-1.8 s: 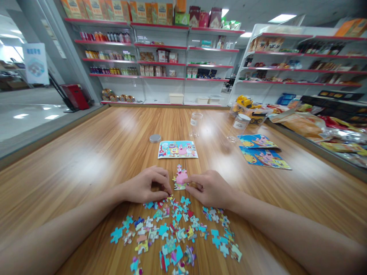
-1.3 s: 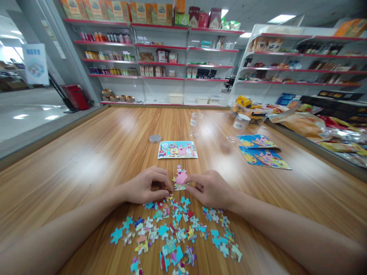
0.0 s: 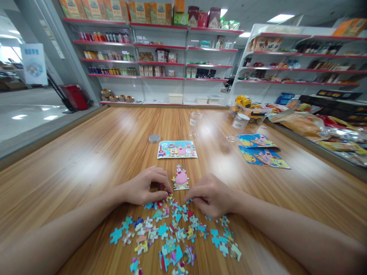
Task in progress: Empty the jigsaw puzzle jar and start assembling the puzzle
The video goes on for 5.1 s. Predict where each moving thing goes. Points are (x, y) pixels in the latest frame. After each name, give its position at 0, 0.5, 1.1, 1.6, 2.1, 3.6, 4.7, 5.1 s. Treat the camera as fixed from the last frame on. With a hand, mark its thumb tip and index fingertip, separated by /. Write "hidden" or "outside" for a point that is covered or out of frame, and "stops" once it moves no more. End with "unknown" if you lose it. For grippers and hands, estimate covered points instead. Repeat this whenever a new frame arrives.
left hand: (170, 196)/(172, 197) (171, 194)/(173, 195) (171, 193)/(173, 194) (176, 207)/(184, 203) (177, 213)/(183, 210) (178, 213)/(186, 211) (176, 209)/(184, 211) (175, 209)/(183, 211)
right hand: (195, 199)/(185, 203) (193, 201)/(184, 203) (194, 200)/(187, 199) (194, 199)/(186, 198) (193, 199)/(190, 201) (195, 195)/(190, 197) (205, 202)/(199, 203) (202, 204)/(197, 205)

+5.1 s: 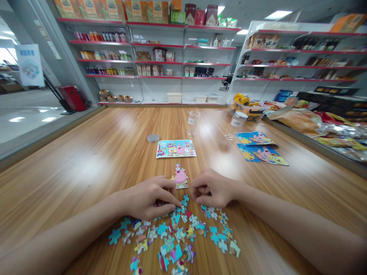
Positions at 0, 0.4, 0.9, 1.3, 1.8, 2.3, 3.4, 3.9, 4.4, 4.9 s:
left hand: (175, 208)/(182, 209) (174, 209)/(183, 210) (175, 209)/(183, 210) (174, 208)/(182, 211) (175, 207)/(182, 211) (175, 210)/(182, 211) (174, 201)/(173, 208) (171, 191)/(180, 191) (170, 190)/(178, 192) (167, 175)/(171, 178)
right hand: (201, 202)/(197, 203) (189, 200)/(187, 198) (190, 201)/(191, 201) (191, 202)/(191, 202) (189, 204)/(188, 200) (188, 204)/(187, 200) (195, 224)/(187, 226) (189, 226)/(181, 225) (189, 228)/(181, 226) (195, 227)/(180, 230)

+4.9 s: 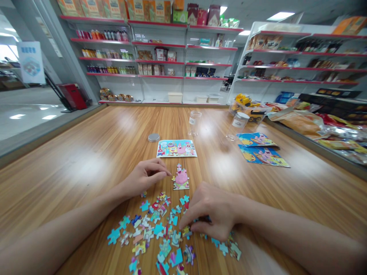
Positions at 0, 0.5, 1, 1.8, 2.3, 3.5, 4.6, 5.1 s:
yellow patterned puzzle piece: (186, 231) (182, 217) (178, 188) (178, 187) (175, 198) stops
left hand: (167, 174)/(172, 177) (171, 185)/(176, 189) (171, 188)/(178, 191) (174, 193)/(177, 191) (172, 194)/(177, 195) (172, 188)/(175, 190) (169, 204)/(171, 204) (168, 201)/(159, 199)
right hand: (195, 228)/(180, 230) (186, 217)/(185, 215) (186, 191)/(183, 190) (188, 187)/(186, 188) (188, 187)/(187, 188) (187, 187)/(188, 189) (196, 223)/(207, 207) (194, 222)/(206, 208)

